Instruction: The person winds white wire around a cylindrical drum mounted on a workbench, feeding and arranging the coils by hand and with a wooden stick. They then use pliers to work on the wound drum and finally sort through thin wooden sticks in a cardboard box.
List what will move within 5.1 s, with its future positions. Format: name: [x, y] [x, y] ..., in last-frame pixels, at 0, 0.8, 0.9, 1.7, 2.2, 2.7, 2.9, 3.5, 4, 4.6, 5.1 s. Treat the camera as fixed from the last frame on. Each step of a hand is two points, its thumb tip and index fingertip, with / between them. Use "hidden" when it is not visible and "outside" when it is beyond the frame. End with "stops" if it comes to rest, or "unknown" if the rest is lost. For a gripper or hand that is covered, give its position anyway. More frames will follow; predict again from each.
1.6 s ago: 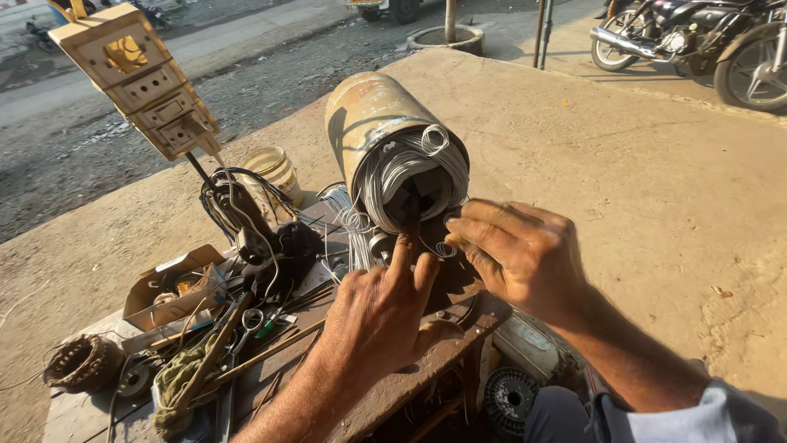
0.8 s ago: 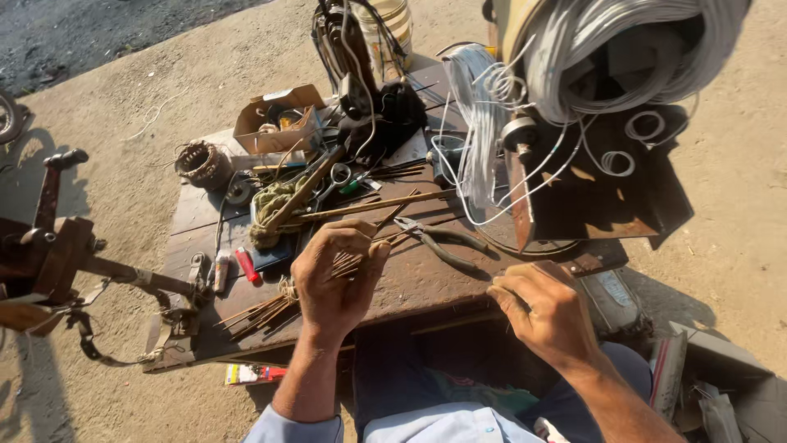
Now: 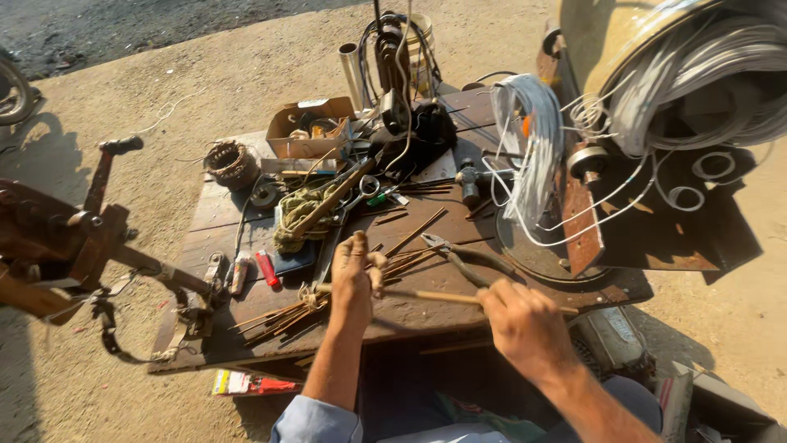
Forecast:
cylindrical drum wound with white wire: [682, 68] [682, 68] [682, 68] [696, 33] [677, 30] [689, 12] [683, 12] [699, 11] [662, 35] stops
long wooden stick: [449, 298] outside outside hidden hidden outside outside outside [574, 305] [474, 210] [474, 210]
metal pliers: [467, 258] [467, 258] [467, 258] [467, 258] [467, 258] [467, 258] [467, 258] [467, 258] [467, 258] [453, 256] [503, 297]
left hand: [366, 233]/[370, 230] [651, 276]/[651, 215] [624, 199]/[607, 86] [616, 123]/[624, 3] [601, 126]/[620, 5] [662, 138]/outside [690, 117]/outside [681, 112]/outside [430, 267]/[421, 251] [442, 304]/[439, 288] [494, 244]/[498, 216]
right hand: [488, 296]/[483, 291] outside outside outside outside outside outside outside [608, 342]/[617, 330] [447, 277]/[463, 257] [505, 301]/[512, 305]

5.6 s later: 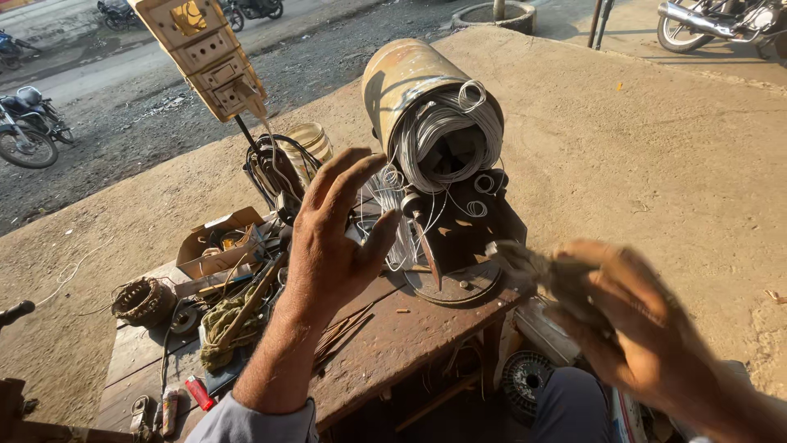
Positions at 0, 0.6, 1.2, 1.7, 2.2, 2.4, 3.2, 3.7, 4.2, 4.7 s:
metal pliers: [547, 277] hidden hidden hidden [505, 138] [508, 143] [522, 167] [520, 197] [555, 207] [541, 228]
left hand: [394, 214]/[378, 158] [387, 178]/[405, 109] [452, 145]/[447, 60] [430, 175]/[441, 69] [424, 176]/[442, 66] [422, 178]/[442, 68] [441, 173]/[445, 63] [434, 181]/[440, 70] [441, 216]/[408, 122] [431, 216]/[422, 208]
right hand: [553, 323]/[564, 310] [531, 145]/[541, 136] [524, 143]/[545, 156] [521, 143]/[542, 156] [521, 146]/[548, 161] [531, 148]/[546, 159] [544, 150]/[589, 160] [574, 198]/[581, 203] [622, 233]/[625, 217] [593, 249]/[602, 229]

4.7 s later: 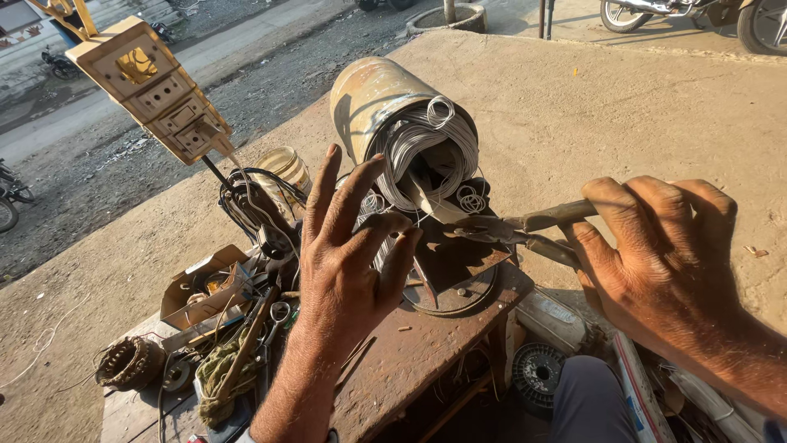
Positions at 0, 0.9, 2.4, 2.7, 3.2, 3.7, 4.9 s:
rusty swivel stand with rollers: [455, 256] [455, 256] [455, 256] [456, 245] [478, 234] stops
metal pliers: [529, 231] [603, 374] [563, 265] [655, 245] [622, 201] [524, 138] [504, 146]
folded white insulation paper: [437, 203] [480, 388] [398, 344] stops
left hand: [416, 234]/[406, 228] [392, 254]/[373, 233] [410, 244]/[433, 204] [414, 191]/[371, 132] [458, 191]/[390, 113] [460, 199]/[398, 102] [472, 183]/[440, 73]
right hand: [583, 241]/[588, 221] [622, 398]/[638, 380] [577, 304]/[575, 262] [649, 293]/[645, 272] [657, 248]/[658, 225] [577, 160]/[590, 139] [552, 142]/[576, 158]

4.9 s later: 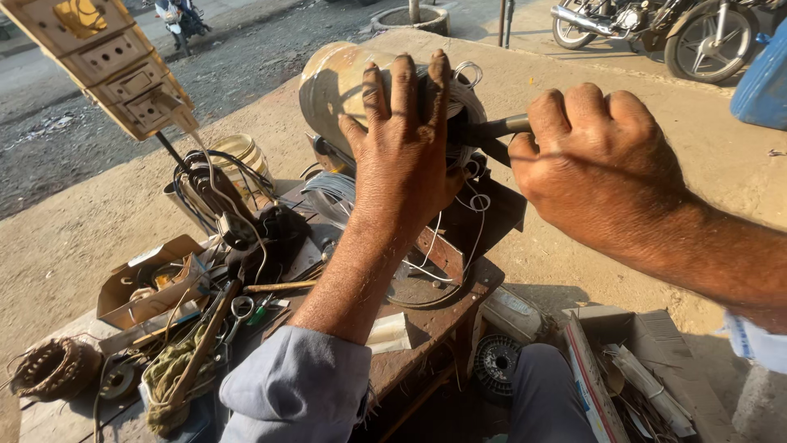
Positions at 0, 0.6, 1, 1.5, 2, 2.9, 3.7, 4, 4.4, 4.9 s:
cylindrical drum wound with white wire: [387, 105] [389, 107] [392, 107] [388, 105] [383, 107] [386, 108] [428, 130] [441, 137] [441, 137] hidden
metal pliers: [498, 135] [490, 131] [490, 137] [598, 156] [525, 123] [589, 163] [450, 340] [456, 330] [462, 302] [382, 310]
folded white insulation paper: hidden hidden hidden hidden hidden [495, 150] [370, 334] [377, 307] [359, 303] [359, 303]
right hand: [545, 134]/[567, 150] [527, 140]/[551, 140] [529, 142]/[539, 136] [666, 176]/[656, 157] [588, 132]/[595, 131] [656, 183]/[650, 175] [453, 359]/[460, 352] [459, 350]/[474, 345] [473, 324]/[473, 299] [412, 339]/[404, 314]

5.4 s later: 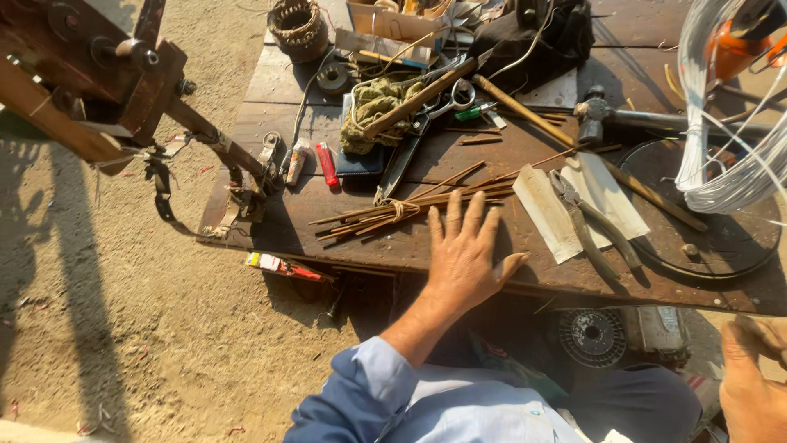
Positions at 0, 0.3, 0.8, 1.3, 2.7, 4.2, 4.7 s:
tied bundle of thin brown sticks: [412, 209] [415, 196] [412, 192] [410, 202] [419, 201] [450, 187] hidden
left hand: [520, 258]/[492, 209] [510, 244]/[484, 200] [368, 215]/[355, 204] [350, 226]/[346, 222] [382, 251]/[369, 247] [402, 200]/[393, 192] [694, 327]/[721, 318]
right hand: [722, 338]/[732, 341] [674, 352]/[683, 356] [636, 368]/[655, 377] [598, 371]/[607, 357] [564, 382]/[571, 363] [596, 376]/[599, 365] outside

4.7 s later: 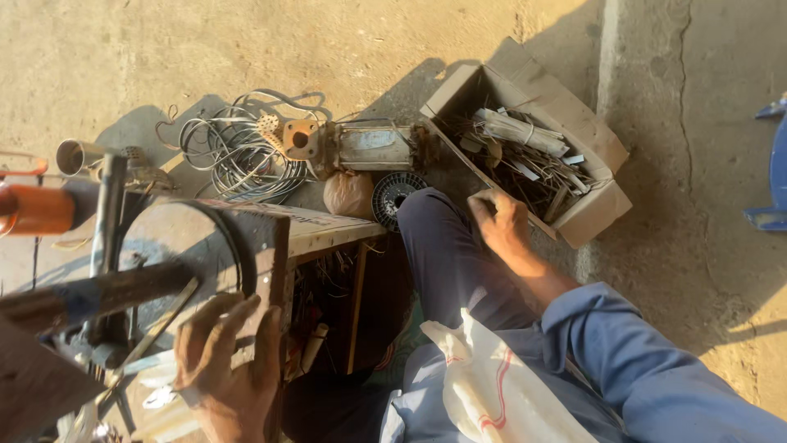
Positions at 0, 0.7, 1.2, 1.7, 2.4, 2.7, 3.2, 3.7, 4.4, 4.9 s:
large open cardboard box of sticks: [526, 148] [526, 143] [522, 140] [527, 151] [529, 168] stops
tied bundle of thin pale sticks: hidden hidden hidden hidden [530, 187] [542, 193] [580, 220] [605, 237] [597, 203] [582, 224]
left hand: [271, 314]/[253, 302] [278, 246]/[250, 235] unknown
right hand: [464, 189]/[468, 189] [537, 158]/[559, 147] [513, 159]/[540, 149] [493, 179]/[521, 162] [526, 191]/[522, 192] [538, 208]/[534, 216] [567, 219]/[556, 233] [610, 251]/[583, 245] [616, 262]/[617, 240] [598, 283]/[623, 251]

